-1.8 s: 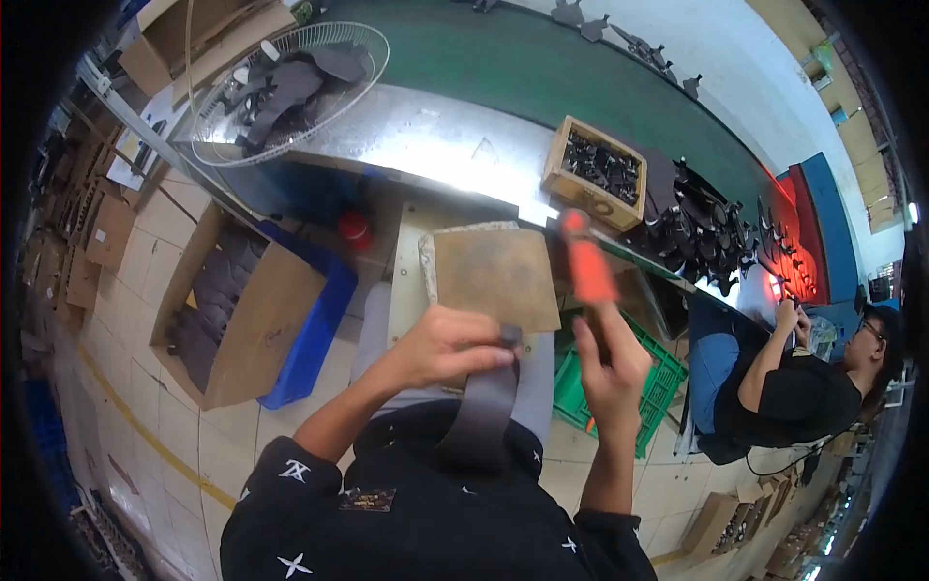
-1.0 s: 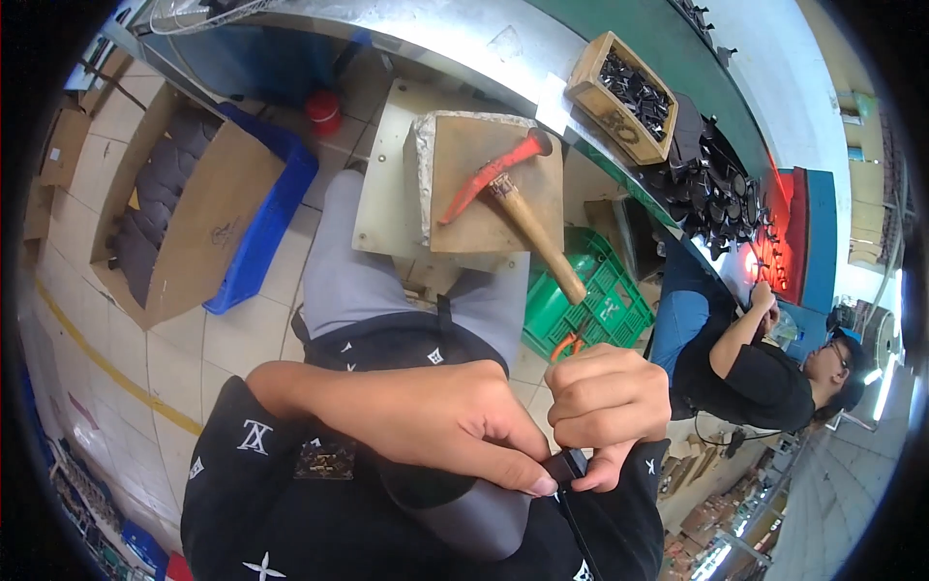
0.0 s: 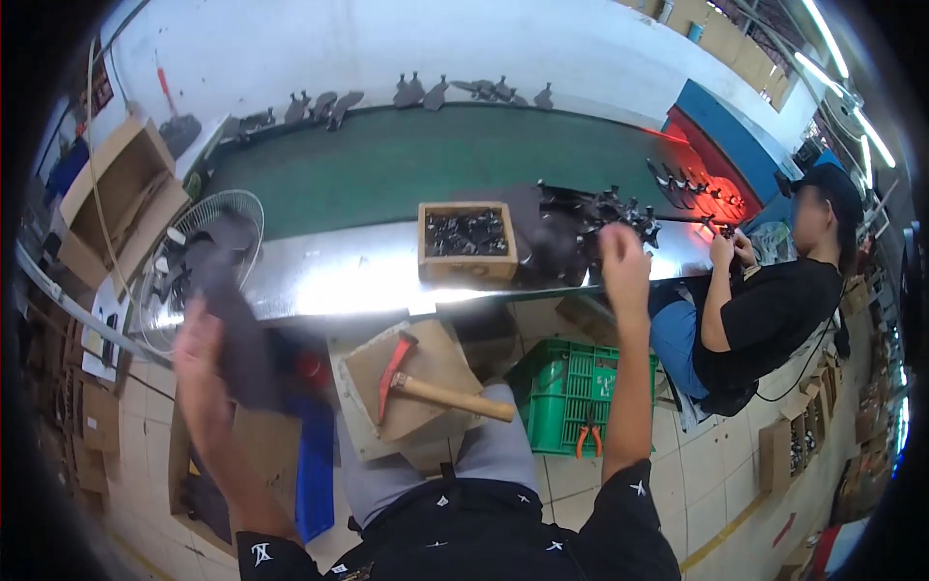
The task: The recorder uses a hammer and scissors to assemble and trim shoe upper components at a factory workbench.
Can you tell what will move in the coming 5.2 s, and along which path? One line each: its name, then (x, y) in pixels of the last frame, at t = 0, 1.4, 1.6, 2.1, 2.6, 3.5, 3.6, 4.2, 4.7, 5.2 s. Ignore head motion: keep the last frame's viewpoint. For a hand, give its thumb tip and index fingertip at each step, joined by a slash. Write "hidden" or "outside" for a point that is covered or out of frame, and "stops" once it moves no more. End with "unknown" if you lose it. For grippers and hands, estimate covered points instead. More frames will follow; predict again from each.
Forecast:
red-headed hammer with wooden handle: (424, 389) (585, 444) (588, 453) (571, 396) (528, 373) (434, 325) (428, 330) (439, 344) (459, 369) (498, 346)
dark heeled shoe sole: (232, 327) (219, 245) hidden hidden hidden hidden hidden hidden hidden hidden
dark heeled shoe sole: hidden (410, 407) (413, 405) (413, 405) (413, 405) (428, 415) (428, 418) (430, 422) stops
small black heel tip: hidden hidden hidden (469, 246) (461, 384) (407, 341) (404, 345) (405, 346) (410, 350) (422, 404)
left hand: (216, 324)/(206, 297) (408, 323)/(395, 308) (452, 241)/(449, 232) (466, 250)/(470, 235) (453, 396)/(450, 392) (415, 355)/(404, 339) (411, 359)/(401, 343) (408, 362)/(407, 343) (417, 373)/(384, 312) (409, 387)/(409, 366)
right hand: (603, 232)/(609, 228) (563, 450)/(562, 439) (562, 441)/(548, 439) (543, 388)/(534, 380) (467, 387)/(464, 370) (419, 343)/(416, 327) (418, 352)/(412, 333) (451, 379)/(442, 342) (454, 393)/(441, 362) (484, 386)/(482, 372)

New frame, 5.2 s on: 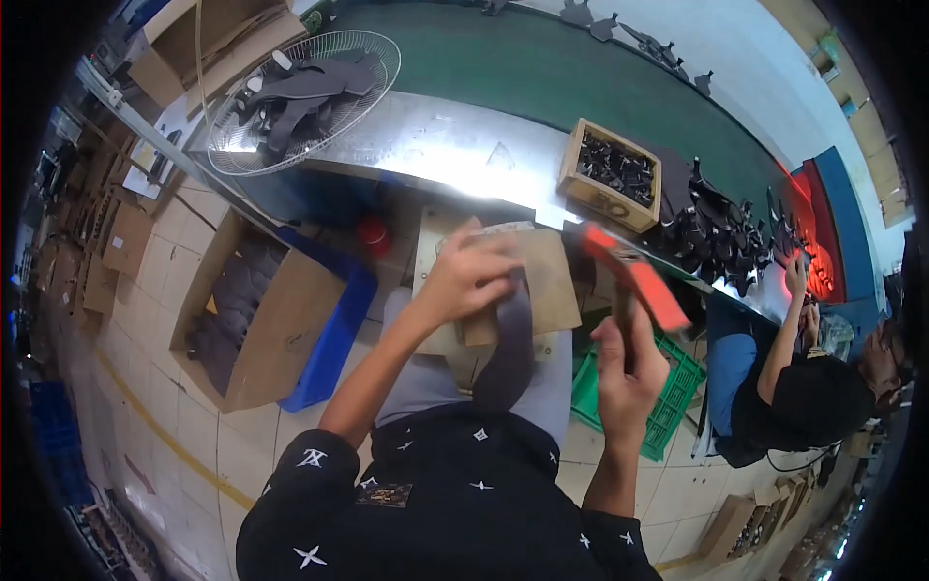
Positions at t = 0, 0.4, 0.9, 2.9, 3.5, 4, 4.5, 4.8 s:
red-headed hammer with wooden handle: (627, 293) (517, 308) stops
orange-handled pliers: (620, 419) (620, 419) (620, 419) (607, 426) (603, 415) (600, 414) (598, 415) (593, 421)
dark heeled shoe sole: (509, 346) (502, 463) (467, 523) (517, 465) (500, 450) (497, 447) (500, 445) (492, 454)
small black heel tip: (531, 321) (537, 395) (549, 488) (552, 409) (539, 399) (539, 398) (530, 396) (527, 414)
left hand: (507, 295)/(517, 273) (530, 420)/(516, 423) (513, 512)/(525, 510) (543, 435)/(533, 427) (532, 426)/(514, 418) (532, 426)/(514, 416) (532, 411)/(525, 432) (524, 431)/(519, 453)
right hand: (606, 329)/(609, 314) (531, 341)/(529, 294) (544, 510)/(537, 465) (612, 479)/(598, 440) (621, 458)/(600, 422) (617, 459)/(606, 426) (603, 452)/(617, 436) (612, 454)/(622, 438)

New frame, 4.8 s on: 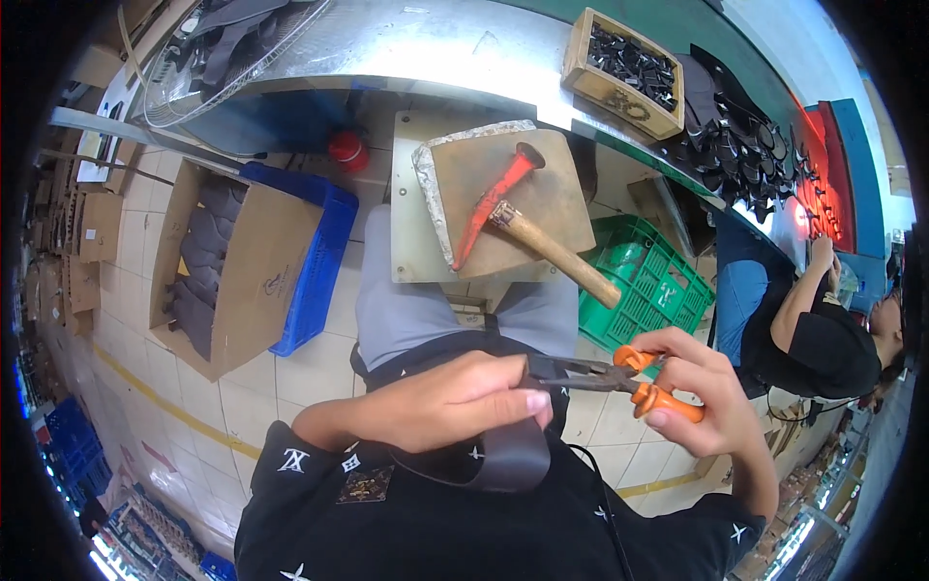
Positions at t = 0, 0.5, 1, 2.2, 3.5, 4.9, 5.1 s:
red-headed hammer with wooden handle: (523, 229) (523, 229) (523, 229) (523, 229) (650, 314) (748, 268) (737, 279)
orange-handled pliers: (624, 379) (666, 304) (657, 327) stops
dark heeled shoe sole: (508, 453) (534, 493) (601, 466) hidden hidden hidden hidden
dark heeled shoe sole: hidden hidden hidden (793, 62) (500, 235) (570, 271) (570, 271)
small black heel tip: (543, 369) (564, 422) (545, 357) hidden hidden hidden hidden
left hand: (543, 399)/(535, 419) (556, 452)/(557, 452) (560, 386)/(549, 409) (615, 140)/outside (561, 99)/(534, 36) (649, 261)/(693, 275) (629, 271)/(673, 275)
right hand: (644, 418)/(654, 396) (663, 315)/(666, 318) (642, 282)/(653, 268) (819, 57)/(791, 59) (633, 327)/(634, 344) (685, 270)/(702, 247) (671, 266)/(684, 251)

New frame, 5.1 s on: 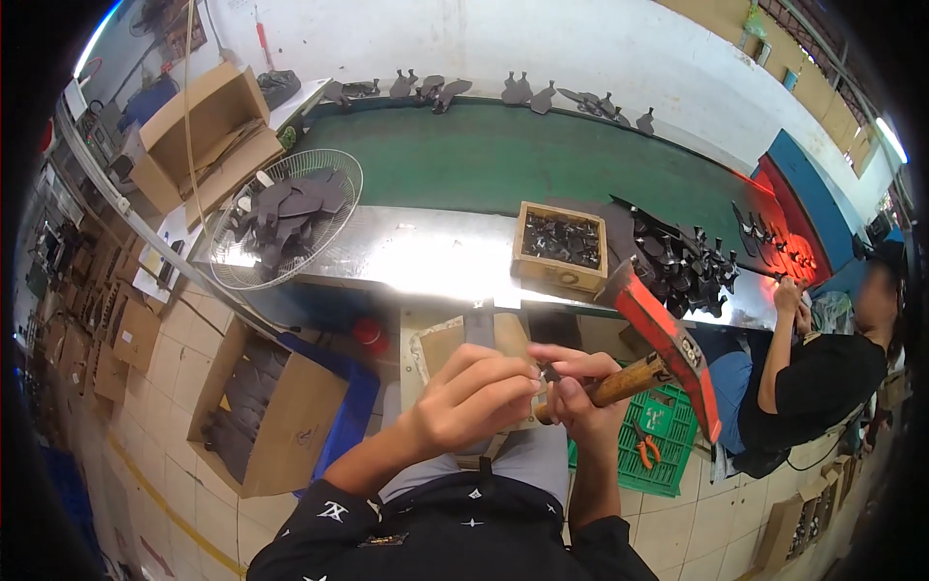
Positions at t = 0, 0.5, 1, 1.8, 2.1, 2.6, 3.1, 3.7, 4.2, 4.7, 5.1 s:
red-headed hammer with wooden handle: (636, 375) (571, 330) (527, 308) (496, 339) (539, 364) (547, 343) (534, 349) (548, 359) (598, 353) (523, 349) (484, 374)
dark heeled shoe sole: (478, 389) (478, 389) (475, 401) (472, 416) (479, 412) (480, 415) (480, 416) (484, 415) (486, 410) (494, 465) (494, 510)
small black heel tip: (549, 373) (519, 344) (488, 325) hidden hidden (487, 338) (491, 342) (487, 338) (484, 336) (489, 402) (495, 421)
left hand: (521, 389)/(531, 382) (500, 358)/(490, 337) (484, 337)/(478, 319) (483, 352)/(481, 330) (484, 351)/(483, 335) (489, 352)/(485, 336) (491, 355)/(491, 337) (488, 366)/(463, 305) (485, 365)/(458, 297) (483, 422)/(487, 412) (480, 460)/(481, 461)
right hand: (553, 381)/(559, 369) (526, 356)/(527, 349) (504, 328)/(500, 315) (500, 361)/(502, 337) (529, 402)/(537, 370) (539, 387)/(548, 356) (523, 366)/(523, 345) (541, 387)/(545, 368) (567, 403)/(579, 369) (533, 373)/(536, 339) (497, 441)/(474, 421)

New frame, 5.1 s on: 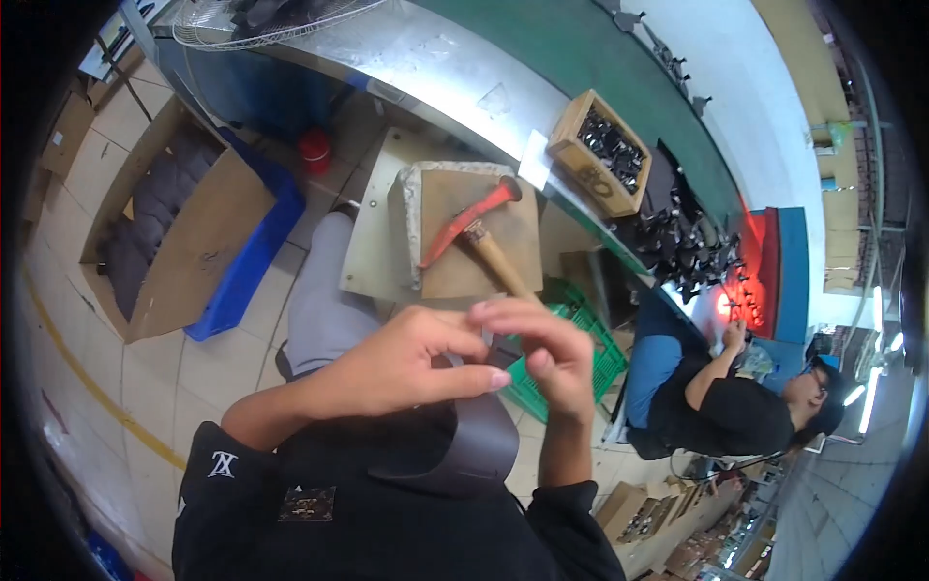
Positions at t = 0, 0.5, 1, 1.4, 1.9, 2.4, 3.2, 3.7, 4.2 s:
red-headed hammer with wooden handle: (486, 247) (486, 247) (486, 247) (486, 247) (486, 247) (486, 247) (573, 378) (580, 359) (661, 315)
dark heeled shoe sole: (476, 443) (495, 468) (422, 324) outside hidden hidden hidden hidden hidden
dark heeled shoe sole: hidden hidden hidden (708, 223) (790, 269) (467, 308) (562, 286) stops
small black heel tip: (512, 329) (539, 384) hidden hidden hidden hidden hidden hidden hidden
left hand: (499, 385)/(482, 379) (537, 403)/(546, 434) (478, 186)/(477, 214) (200, 5)/(159, 6) (478, 170)/(466, 22) (503, 243)/(507, 184) (593, 120)/(588, 114) (583, 114)/(579, 109) (619, 249)/(628, 261)
right hand: (532, 367)/(491, 322) (588, 393)/(508, 383) (597, 304)/(566, 283) (727, 248)/(731, 256) (763, 282)/(785, 267) (502, 295)/(565, 255) (559, 360)/(557, 355) (560, 346)/(559, 339) (647, 310)/(634, 284)

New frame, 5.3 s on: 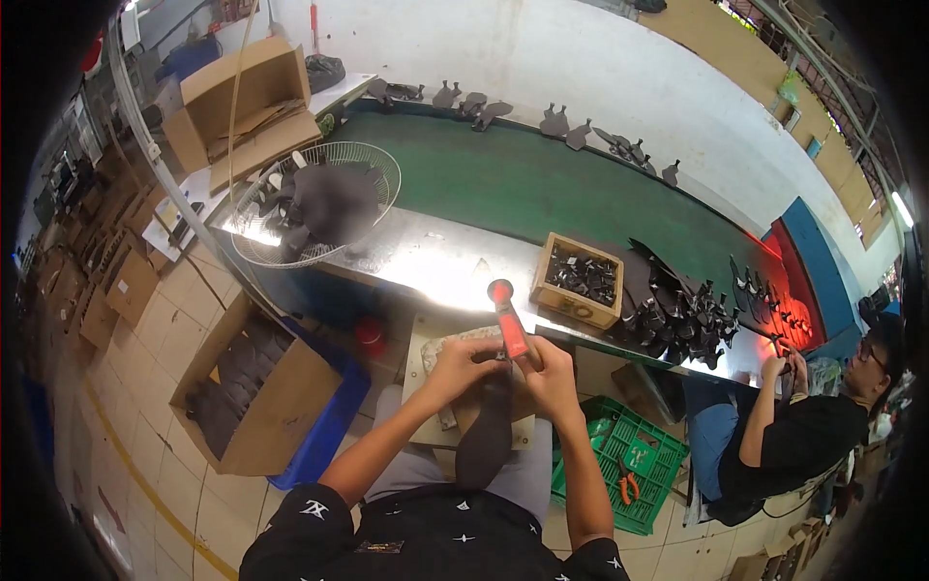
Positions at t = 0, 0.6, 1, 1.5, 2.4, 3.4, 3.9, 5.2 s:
red-headed hammer with wooden handle: (515, 334) (500, 353) (552, 360) (532, 372) (534, 381) (476, 391) (476, 391) (545, 426)
dark heeled shoe sole: (488, 424) (486, 430) (489, 425) (488, 427) (488, 426) (452, 500) (380, 336) (388, 202)
small black heel tip: (501, 354) (504, 355) (506, 356) hidden hidden (495, 456) hidden hidden
left hand: (506, 365)/(503, 347) (504, 367)/(500, 347) (506, 365)/(508, 352) (500, 368)/(503, 355) (500, 378)/(486, 310) (486, 471)/(488, 483) (385, 319)/(383, 301) (624, 243)/(618, 230)
right hand: (515, 354)/(518, 339) (518, 365)/(518, 352) (545, 405)/(558, 373) (533, 414)/(547, 378) (533, 422)/(543, 393) (504, 457)/(482, 433) (596, 380)/(588, 376) (510, 436)/(528, 415)

